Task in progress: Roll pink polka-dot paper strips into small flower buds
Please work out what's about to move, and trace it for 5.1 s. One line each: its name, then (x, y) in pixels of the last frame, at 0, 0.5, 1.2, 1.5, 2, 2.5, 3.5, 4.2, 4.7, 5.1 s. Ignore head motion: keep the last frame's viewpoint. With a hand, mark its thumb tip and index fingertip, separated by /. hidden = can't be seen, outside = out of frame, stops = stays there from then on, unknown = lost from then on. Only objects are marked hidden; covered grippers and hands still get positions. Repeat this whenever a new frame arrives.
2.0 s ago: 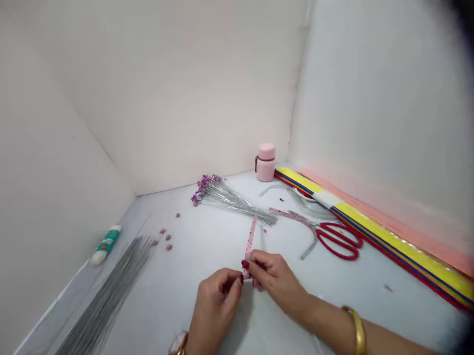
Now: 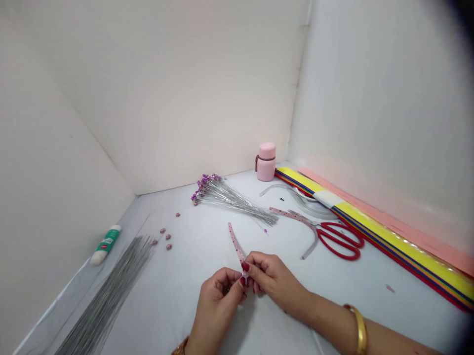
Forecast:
pink polka-dot paper strip: (240, 252) (237, 256) (242, 264) (241, 271) (238, 276) (238, 271) (242, 274) (238, 269) (241, 272) (241, 273)
left hand: (245, 278)/(246, 287) (245, 275)/(245, 288) (239, 273)/(242, 288) (242, 279)/(250, 271) (235, 267)/(236, 269) (234, 266)/(240, 268) (236, 280)/(243, 274) (238, 270)/(241, 270) (238, 280)/(245, 267) (238, 271)/(244, 269)
right hand: (244, 266)/(247, 279) (249, 264)/(239, 261) (244, 269)/(241, 280) (243, 277)/(245, 285) (240, 280)/(241, 290) (242, 274)/(246, 287) (243, 270)/(239, 287) (240, 271)/(242, 285) (240, 270)/(236, 278) (241, 266)/(237, 279)

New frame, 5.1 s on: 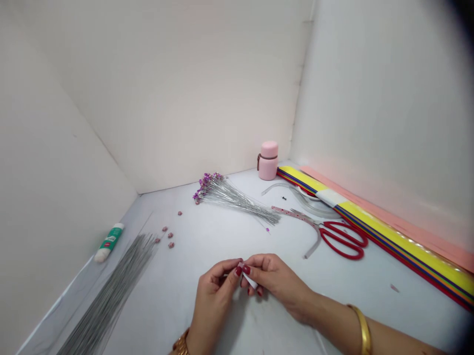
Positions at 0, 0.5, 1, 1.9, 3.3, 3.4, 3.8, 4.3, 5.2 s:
left hand: (240, 269)/(246, 267) (241, 269)/(246, 267) (239, 268)/(242, 261) (240, 271)/(244, 266) (240, 271)/(243, 267) (239, 269)/(241, 266) (235, 268)/(237, 265) (238, 271)/(241, 265) (233, 269)/(239, 268)

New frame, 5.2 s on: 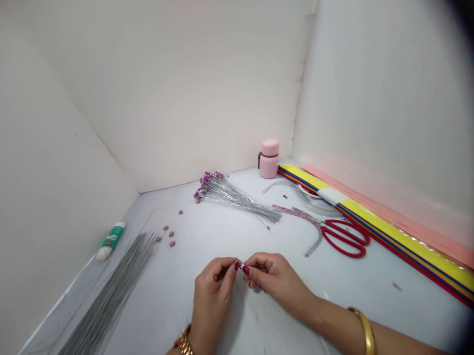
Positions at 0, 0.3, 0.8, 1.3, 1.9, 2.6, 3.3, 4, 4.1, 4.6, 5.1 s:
left hand: (234, 267)/(240, 267) (240, 275)/(248, 268) (237, 265)/(241, 265) (238, 272)/(247, 268) (240, 266)/(244, 265) (239, 272)/(246, 261) (238, 263)/(240, 263) (242, 267)/(243, 265) stops
right hand: (245, 269)/(244, 276) (244, 270)/(240, 273) (243, 264)/(243, 274) (244, 263)/(242, 274) (243, 267)/(244, 273) (245, 263)/(240, 266) (243, 274)/(243, 268) (246, 272)/(246, 277) (244, 270)/(247, 273) (247, 256)/(248, 262) (246, 266)/(246, 267)

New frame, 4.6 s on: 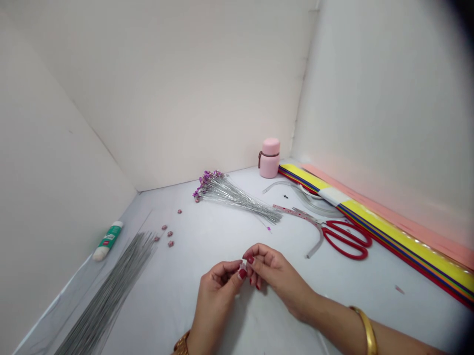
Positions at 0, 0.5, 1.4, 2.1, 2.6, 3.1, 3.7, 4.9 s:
left hand: (246, 269)/(249, 267) (243, 267)/(244, 262) (241, 269)/(242, 263) (239, 264)/(240, 261) (239, 264)/(240, 261) (239, 265)/(239, 262) (242, 266)/(241, 262) (244, 269)/(247, 262)
right hand: (247, 257)/(248, 263) (246, 267)/(246, 269) (248, 267)/(249, 272) (245, 269)/(247, 271) (245, 268)/(247, 271) (246, 270)/(247, 270) (246, 267)/(248, 272) (247, 262)/(247, 265)

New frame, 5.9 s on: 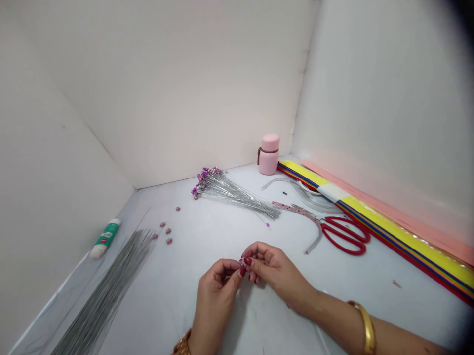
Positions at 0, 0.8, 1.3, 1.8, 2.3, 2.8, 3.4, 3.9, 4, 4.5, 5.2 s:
left hand: (244, 269)/(246, 272) (241, 267)/(242, 270) (240, 265)/(239, 269) (241, 265)/(237, 266) (243, 269)/(244, 266) (241, 266)/(241, 271) (239, 266)/(239, 260) (239, 261)/(243, 261) (237, 261)/(243, 259) (242, 266)/(243, 275) (240, 268)/(241, 265)
right hand: (245, 260)/(245, 263) (246, 260)/(246, 262) (245, 262)/(247, 262) (245, 263)/(245, 264) (245, 261)/(248, 263) (244, 262)/(244, 263) (245, 265)/(244, 267) (243, 263)/(245, 265) (244, 262)/(245, 264) (245, 264)/(247, 269) (245, 258)/(245, 273)

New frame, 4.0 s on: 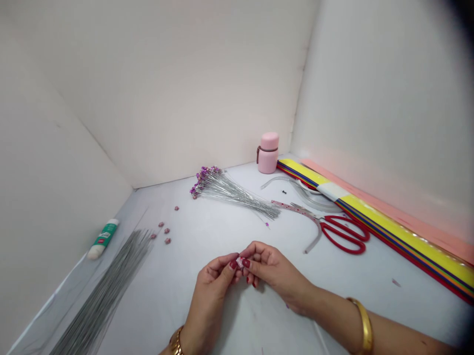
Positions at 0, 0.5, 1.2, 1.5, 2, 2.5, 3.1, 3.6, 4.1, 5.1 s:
left hand: (235, 261)/(241, 259) (240, 265)/(242, 274) (238, 268)/(240, 265) stops
right hand: (242, 261)/(243, 263) (243, 264)/(245, 269) (243, 257)/(243, 273) (242, 261)/(244, 277) (243, 265)/(246, 282) (244, 259)/(248, 278) (243, 261)/(245, 280) (242, 261)/(245, 281) (239, 263)/(245, 278) (242, 266)/(242, 275)

